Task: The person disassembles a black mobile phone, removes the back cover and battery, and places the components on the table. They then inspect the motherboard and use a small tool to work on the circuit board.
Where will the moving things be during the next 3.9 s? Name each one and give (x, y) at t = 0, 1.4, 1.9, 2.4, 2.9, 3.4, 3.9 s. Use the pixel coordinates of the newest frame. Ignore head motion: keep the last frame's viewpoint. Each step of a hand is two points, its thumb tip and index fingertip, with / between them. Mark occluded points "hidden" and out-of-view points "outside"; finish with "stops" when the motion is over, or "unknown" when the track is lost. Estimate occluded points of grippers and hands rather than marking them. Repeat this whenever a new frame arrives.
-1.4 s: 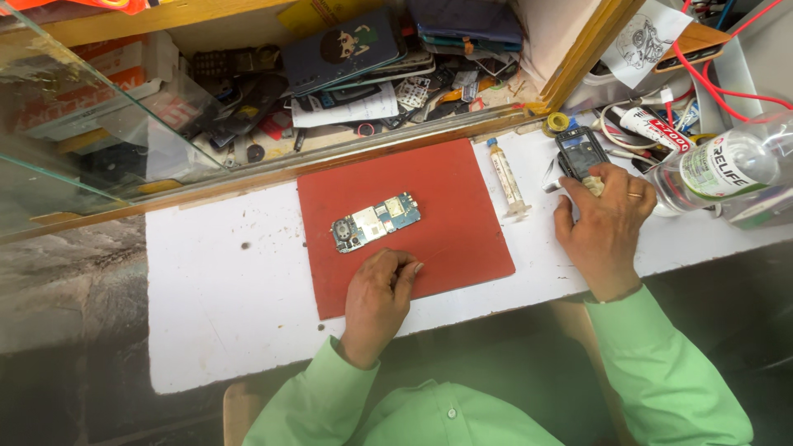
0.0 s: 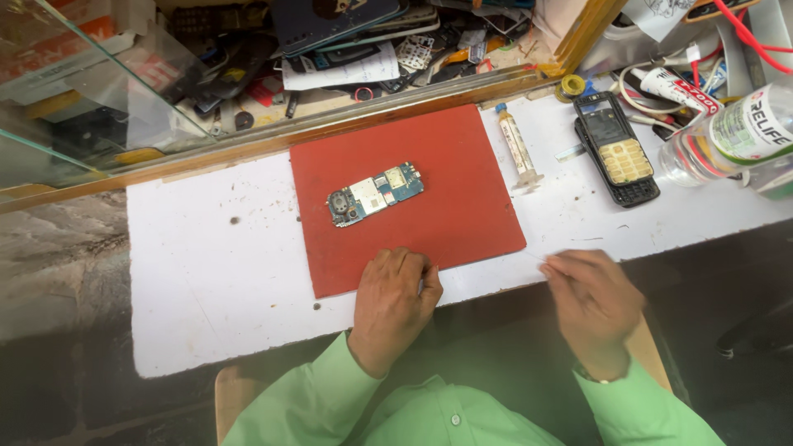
right hand: (541, 266)/(549, 258) (482, 250)/(479, 240) stops

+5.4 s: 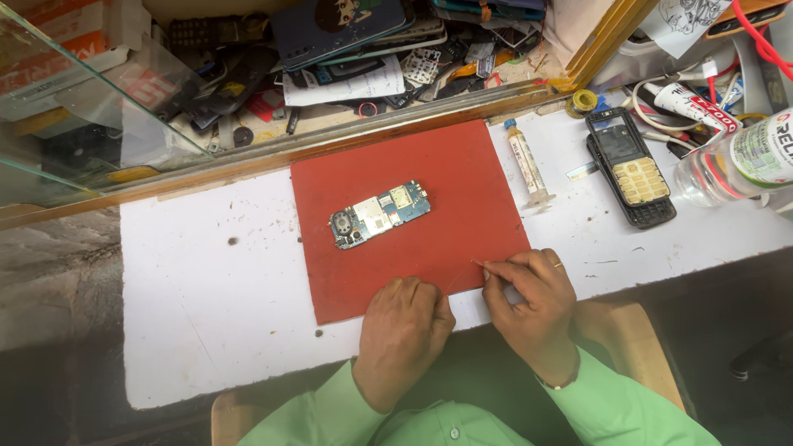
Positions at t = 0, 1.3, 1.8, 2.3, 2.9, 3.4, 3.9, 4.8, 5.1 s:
small thin metal blade: (478, 263) (480, 263) (478, 265) (513, 248) (463, 269) (484, 261) (464, 280) (483, 256) (462, 260)
left hand: (442, 300)/(431, 303) (442, 300)/(431, 302) (441, 299)/(430, 302) (436, 292)/(425, 295) (436, 299)/(427, 307) (425, 290)/(408, 279) (449, 297)/(442, 288) (433, 286)/(424, 290) (432, 288)/(423, 290)
right hand: (492, 270)/(490, 262) (494, 270)/(491, 262) (492, 271)/(489, 262) (517, 259)/(523, 251) (478, 292)/(465, 281) (490, 270)/(484, 265) (477, 276)/(466, 280) (495, 267)/(495, 248) (478, 264)/(475, 252)

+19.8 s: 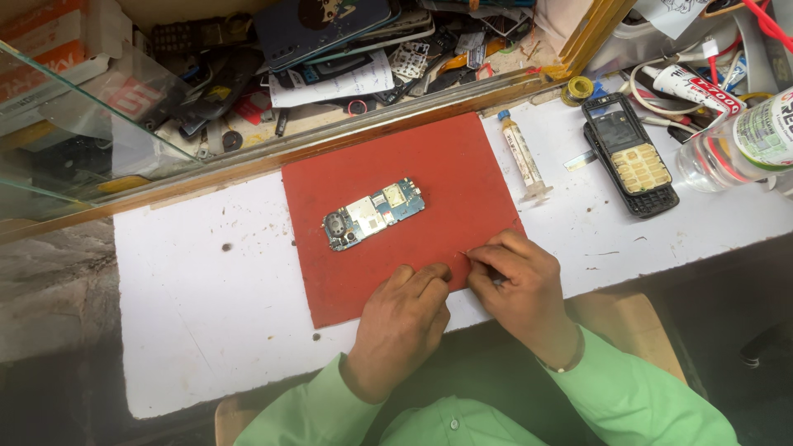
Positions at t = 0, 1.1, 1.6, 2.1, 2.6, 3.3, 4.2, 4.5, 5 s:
left hand: (436, 303)/(440, 295) (436, 303)/(439, 296) (436, 304)/(440, 293) (436, 304)/(440, 293) (436, 304)/(440, 293) (435, 274)/(428, 271) (438, 285)/(432, 277) (416, 270)/(412, 256) (428, 283)/(440, 283)
right hand: (476, 264)/(472, 254) (475, 264)/(471, 255) (475, 263)/(471, 253) (476, 263)/(471, 255) (475, 263)/(471, 252) (505, 243)/(497, 229) (485, 286)/(481, 273) (476, 287)/(475, 281) (449, 322)/(444, 323)

